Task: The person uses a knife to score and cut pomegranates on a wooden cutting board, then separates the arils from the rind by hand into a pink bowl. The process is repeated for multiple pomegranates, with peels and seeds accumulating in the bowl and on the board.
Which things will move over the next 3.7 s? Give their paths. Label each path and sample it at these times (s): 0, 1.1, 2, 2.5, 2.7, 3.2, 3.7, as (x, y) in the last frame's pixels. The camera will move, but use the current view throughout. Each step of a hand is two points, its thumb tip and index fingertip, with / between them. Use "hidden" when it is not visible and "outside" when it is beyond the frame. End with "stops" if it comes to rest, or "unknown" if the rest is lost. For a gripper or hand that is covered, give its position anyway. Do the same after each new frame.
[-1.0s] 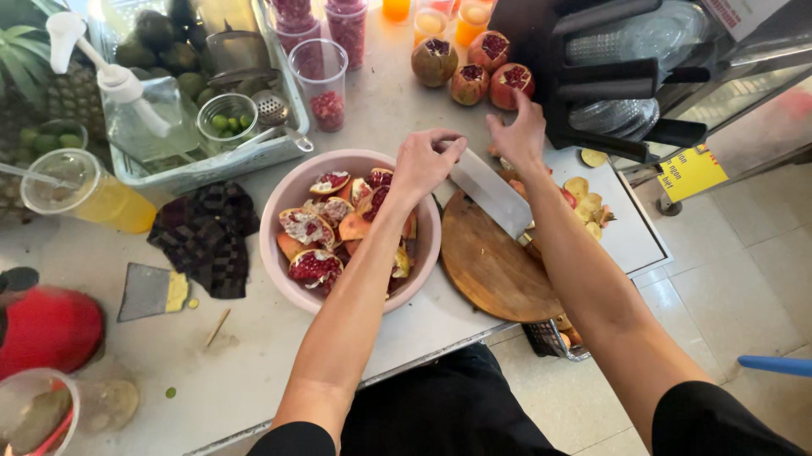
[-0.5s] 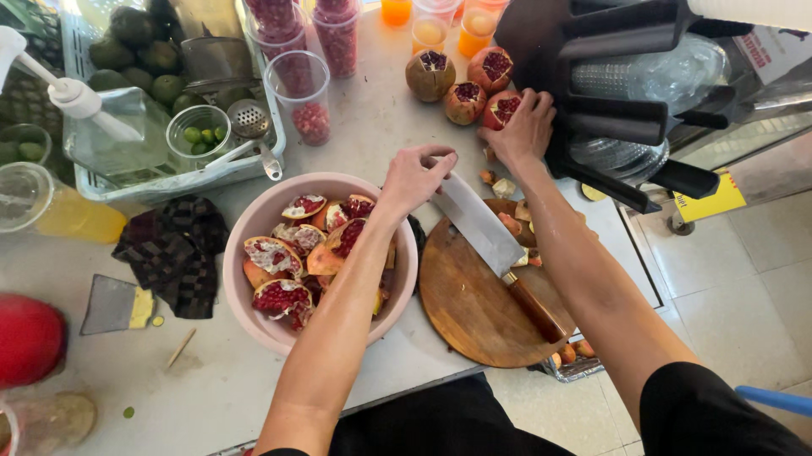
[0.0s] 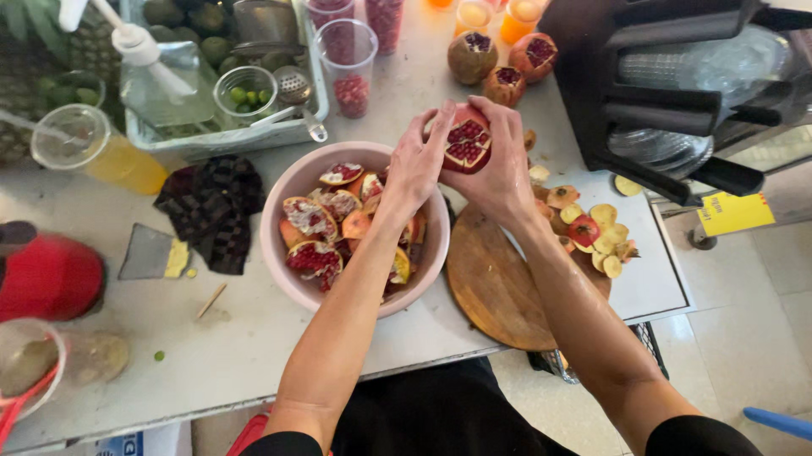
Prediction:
red pomegranate with cut top: (464, 139) (320, 220) (306, 222) (308, 229) (302, 226) (272, 233) (300, 230)
red pomegranate chunk: hidden hidden hidden (339, 221) (342, 224) (326, 261) (295, 292)
left hand: (444, 110)/(431, 112) (292, 181)/(312, 202) (301, 197)/(311, 198) (272, 187)/(301, 192) (260, 185)/(290, 187) (266, 191)/(267, 210) (299, 183)/(306, 204)
right hand: (436, 167)/(476, 98) (321, 190)/(314, 192) (315, 194)/(308, 186) (345, 201)/(328, 200) (357, 205)/(343, 205) (307, 290)/(306, 244) (300, 202)/(297, 180)

